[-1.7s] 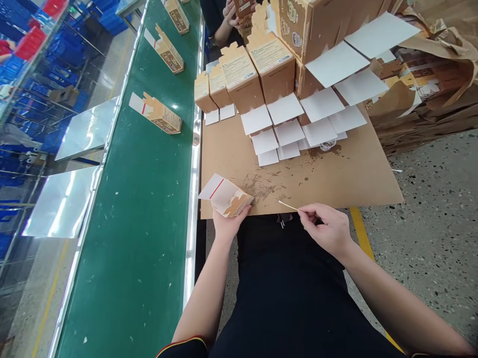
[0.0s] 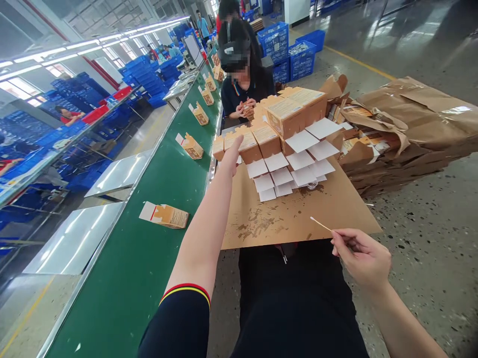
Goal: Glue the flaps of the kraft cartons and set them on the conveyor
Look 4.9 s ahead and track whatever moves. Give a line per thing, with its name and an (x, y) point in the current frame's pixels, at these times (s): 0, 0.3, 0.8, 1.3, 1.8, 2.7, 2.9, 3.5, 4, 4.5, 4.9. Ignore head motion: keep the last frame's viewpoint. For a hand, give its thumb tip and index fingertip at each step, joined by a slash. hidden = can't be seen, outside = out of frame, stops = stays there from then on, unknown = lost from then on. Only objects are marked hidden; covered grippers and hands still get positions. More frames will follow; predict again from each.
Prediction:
cotton glue swab: (322, 225) (335, 207) (318, 184) (312, 203) (261, 244) (283, 239) (286, 235) (315, 229) (315, 234) (324, 187) (318, 184)
kraft carton: hidden (236, 144) (224, 213) (223, 214) (224, 215) (234, 221) (220, 221) (172, 221) stops
kraft carton: hidden hidden hidden (239, 172) (239, 172) (239, 172) (239, 172) (239, 172) (241, 172) (225, 204) (244, 209)
left hand: (243, 134)/(239, 142) (239, 140)/(238, 140) (235, 226)/(224, 210) (241, 225)/(228, 214) (244, 228)/(228, 214) (250, 236)/(233, 226) unknown
right hand: (332, 233)/(330, 237) (342, 213)/(341, 218) (320, 183)/(327, 192) (320, 208)/(317, 211) (270, 245)/(269, 255) (295, 244)/(294, 253) (297, 241)/(296, 249) (325, 236)/(323, 240) (328, 241)/(325, 247) (334, 193)/(335, 196) (320, 184)/(326, 191)

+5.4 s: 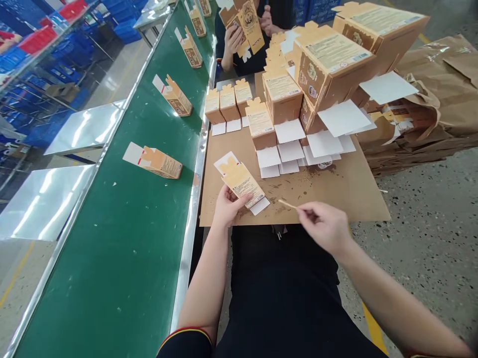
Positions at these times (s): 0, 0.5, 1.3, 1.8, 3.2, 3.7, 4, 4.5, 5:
cotton glue swab: (288, 205) (270, 213) (295, 217) (296, 208) (340, 179) (330, 163) (329, 180) (266, 219) (293, 211)
kraft carton: (242, 183) (243, 182) (257, 195) (152, 197) (179, 107) stops
kraft carton: hidden hidden hidden hidden (225, 139) (228, 194) (231, 187) (237, 187) (251, 198)
left hand: (252, 195)/(241, 184) (254, 198)/(241, 185) (262, 210)/(245, 192) (191, 197)/(157, 191) (217, 154)/(216, 144) (237, 204)/(230, 191) (244, 199)/(233, 189) (250, 203)/(233, 189) (258, 215)/(235, 199)
right hand: (302, 209)/(297, 213) (278, 216)/(276, 223) (307, 223)/(303, 230) (308, 214)/(305, 220) (348, 186)/(347, 194) (330, 162)/(337, 174) (335, 187)/(331, 192) (276, 222)/(274, 231) (306, 218)/(301, 226)

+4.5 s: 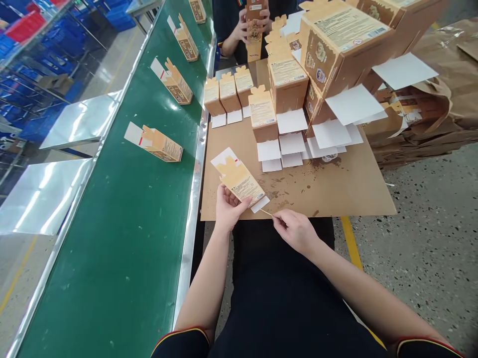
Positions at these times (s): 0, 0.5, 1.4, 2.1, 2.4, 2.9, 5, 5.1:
cotton glue swab: (267, 213) (296, 205) (300, 199) (328, 205) (342, 166) (332, 156) (297, 205) (295, 205)
kraft carton: (240, 179) (254, 190) (144, 200) (148, 173) stops
kraft carton: hidden hidden (238, 123) (234, 120) (202, 143) (223, 187) hidden (138, 201)
left hand: (251, 197)/(233, 183) (260, 210)/(236, 193) (170, 209)/(134, 214) (239, 134)/(230, 120) (203, 157)/(190, 147) (234, 196)/(224, 180) unknown
right hand: (277, 216)/(275, 225) (308, 212)/(303, 220) (313, 207)/(310, 213) (343, 215)/(337, 219) (352, 174)/(349, 180) (331, 157)/(342, 165) (308, 212)/(306, 219) (307, 211)/(305, 217)

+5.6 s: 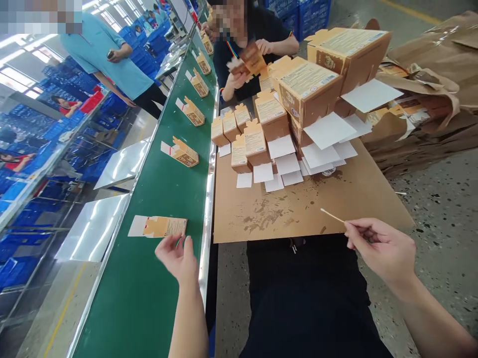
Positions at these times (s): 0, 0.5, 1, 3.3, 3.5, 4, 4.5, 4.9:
cotton glue swab: (333, 216) (341, 185) (334, 168) (304, 217) (326, 214) (343, 209) (333, 170) (340, 169)
kraft carton: (240, 156) (241, 155) (213, 208) (166, 228) (179, 151) stops
kraft carton: (256, 143) (256, 143) (256, 143) (256, 143) (256, 143) (252, 142) (243, 193) (245, 206)
left hand: (187, 233)/(169, 235) (243, 156)/(241, 159) (225, 212)/(220, 198) (192, 229)/(164, 232) (178, 237)/(159, 248) (255, 142)/(251, 148) (245, 203)/(242, 191) (259, 217)/(247, 203)
right hand: (344, 222)/(342, 229) (350, 192)/(349, 197) (338, 170)/(341, 179) (315, 222)/(316, 231) (338, 220)/(336, 227) (355, 216)/(354, 221) (345, 171)/(344, 181) (352, 172)/(351, 180)

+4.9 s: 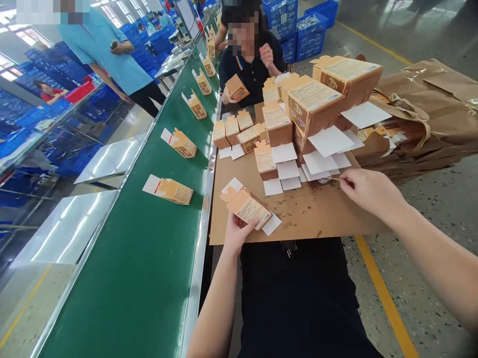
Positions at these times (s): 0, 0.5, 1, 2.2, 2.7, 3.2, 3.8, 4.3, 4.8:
cotton glue swab: (334, 178) (281, 235) (304, 225) (328, 221) (336, 227) (346, 186) (336, 180) (277, 233) (303, 225)
kraft carton: (247, 207) (254, 203) (263, 211) (180, 167) stops
kraft carton: hidden (255, 143) (255, 143) (255, 143) (256, 145) (240, 198) (247, 207) (252, 206) (264, 212)
left hand: (258, 219)/(245, 206) (264, 218)/(249, 205) (273, 232)/(254, 214) (174, 233)/(149, 240) (247, 139)/(243, 147) (231, 211)/(230, 195) (252, 216)/(241, 205) (256, 218)/(243, 207) (267, 230)/(247, 214)
right hand: (345, 181)/(343, 188) (288, 237)/(287, 245) (314, 230)/(314, 238) (339, 228)/(337, 232) (349, 236)/(345, 240) (358, 194)/(356, 197) (343, 187)/(340, 191) (285, 236)/(285, 244) (313, 231)/(311, 239)

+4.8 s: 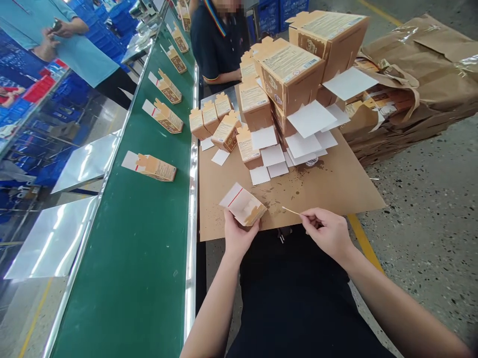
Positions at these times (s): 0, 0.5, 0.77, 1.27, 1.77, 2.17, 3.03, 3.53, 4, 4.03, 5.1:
cotton glue swab: (292, 211) (291, 212) (281, 210) (306, 205) (334, 178) (317, 158) (268, 217) (291, 211) (295, 212) (296, 212) (342, 207)
kraft carton: (244, 206) (184, 219) (127, 247) (139, 176) stops
kraft carton: (249, 147) (249, 147) (249, 147) (249, 147) (242, 167) (223, 202) (230, 194) (249, 200) (196, 207) (182, 211) (126, 202)
left hand: (258, 219)/(236, 206) (218, 218)/(194, 214) (165, 232)/(138, 243) (208, 180)/(206, 180) (234, 174)/(236, 174) (231, 205)/(229, 196) (246, 202)/(232, 195) (259, 213)/(235, 205) (222, 210)/(196, 210) (211, 211)/(185, 213) (165, 217)/(137, 223)
right hand: (302, 216)/(301, 223) (301, 216)/(301, 220) (293, 214)/(292, 219) (318, 211)/(317, 217) (343, 184)/(342, 190) (318, 159)/(325, 170) (276, 219)/(276, 226) (302, 215)/(301, 222) (306, 217)/(305, 225) (306, 216)/(305, 224) (352, 213)/(352, 214)

